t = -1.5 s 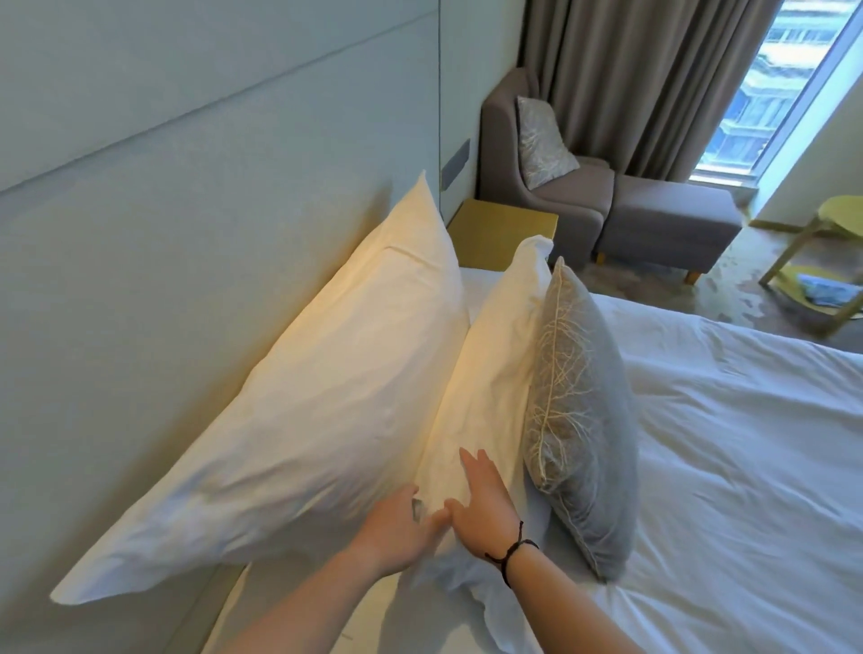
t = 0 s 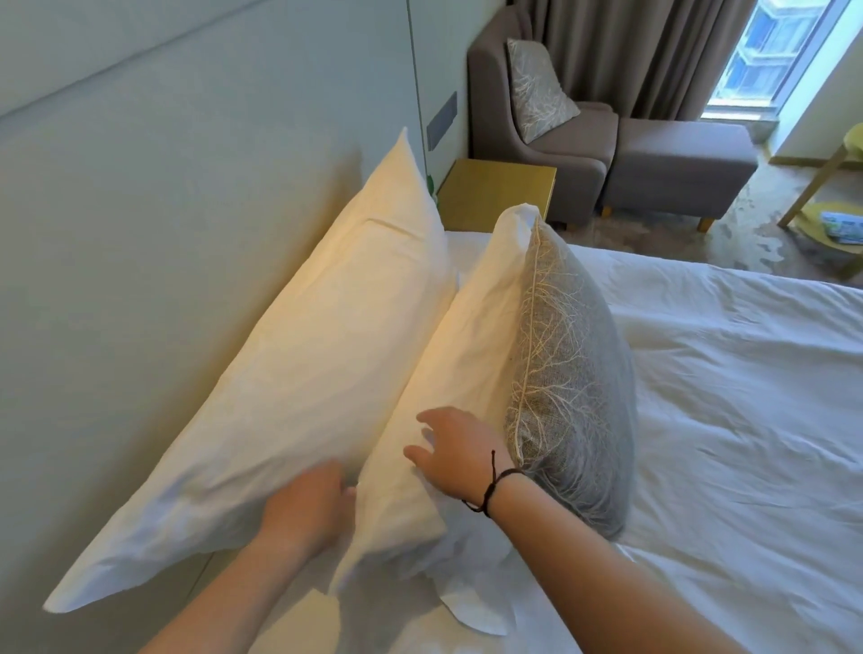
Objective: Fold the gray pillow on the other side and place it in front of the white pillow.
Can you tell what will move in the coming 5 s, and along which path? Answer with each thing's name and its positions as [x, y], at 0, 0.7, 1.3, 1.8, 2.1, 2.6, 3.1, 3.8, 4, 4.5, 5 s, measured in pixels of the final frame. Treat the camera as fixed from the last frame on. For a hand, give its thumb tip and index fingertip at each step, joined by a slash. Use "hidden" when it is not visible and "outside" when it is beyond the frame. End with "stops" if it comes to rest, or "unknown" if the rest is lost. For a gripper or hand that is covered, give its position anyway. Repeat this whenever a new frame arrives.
gray branch-patterned pillow: [572, 378] [565, 359] [560, 356] [565, 341] [569, 344] [560, 359] [561, 365] [561, 374] [564, 374] [567, 369] [547, 378]
smaller white pillow: [452, 391] [457, 388] [443, 377] [448, 358] [442, 363] [447, 368] [453, 391] [437, 409] [442, 409] [458, 353] [458, 353]
left hand: [352, 480]/[334, 495] [488, 285]/[476, 299] [446, 244]/[436, 247] [501, 220]/[501, 203] [469, 202]/[463, 196] [493, 291]/[478, 269] [433, 416]/[409, 407] [324, 506]/[333, 509] [329, 496]/[325, 506] [565, 394]/[510, 385] [499, 366]/[480, 385]
right hand: [405, 442]/[421, 413] [521, 364]/[541, 312] [510, 354]/[540, 309] [516, 351]/[553, 307] [517, 356]/[552, 313] [508, 357]/[540, 316] [514, 357]/[550, 332] [526, 393]/[558, 384] [546, 394]/[555, 401] [541, 382]/[548, 383] [571, 402]/[597, 399]

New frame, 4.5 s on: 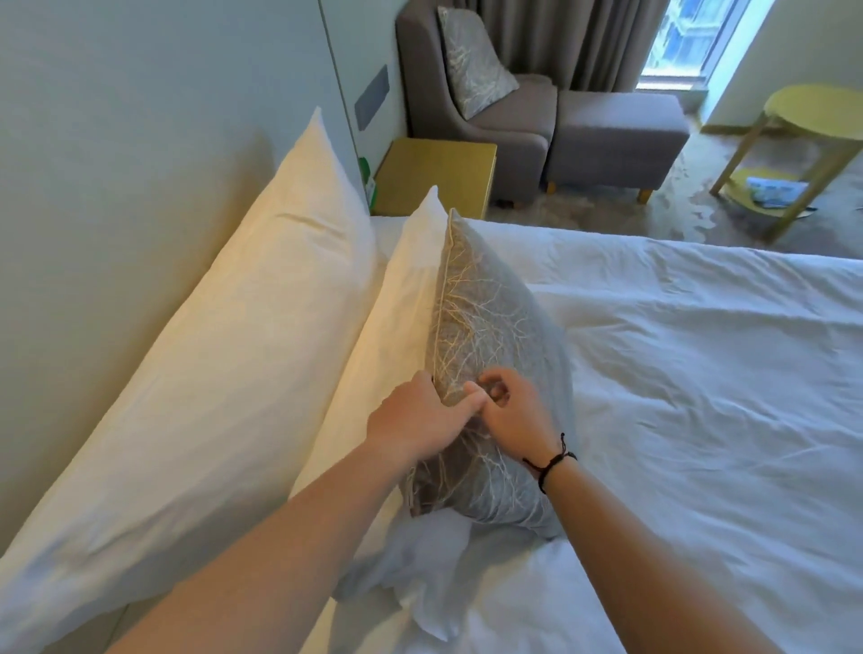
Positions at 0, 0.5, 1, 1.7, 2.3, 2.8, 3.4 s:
gray branch-patterned pillow: [492, 367] [478, 374] [438, 349] [448, 345] [436, 365] [433, 375] [443, 394]
smaller white pillow: [384, 371] [384, 371] [384, 371] [384, 371] [338, 414] [339, 421] [339, 421]
large white pillow: [229, 384] [229, 384] [229, 384] [229, 384] [229, 384] [229, 384] [240, 368]
left hand: [487, 396]/[436, 388] [424, 368]/[402, 392] [395, 348]/[372, 376] [310, 520]/[268, 471] [222, 589]/[169, 644] [80, 574]/[45, 553] outside
right hand: [467, 382]/[477, 381] [506, 395]/[535, 388] [458, 373]/[484, 378] [345, 415]/[431, 353] [349, 445]/[411, 362] [341, 438]/[414, 363] [363, 473]/[420, 396]

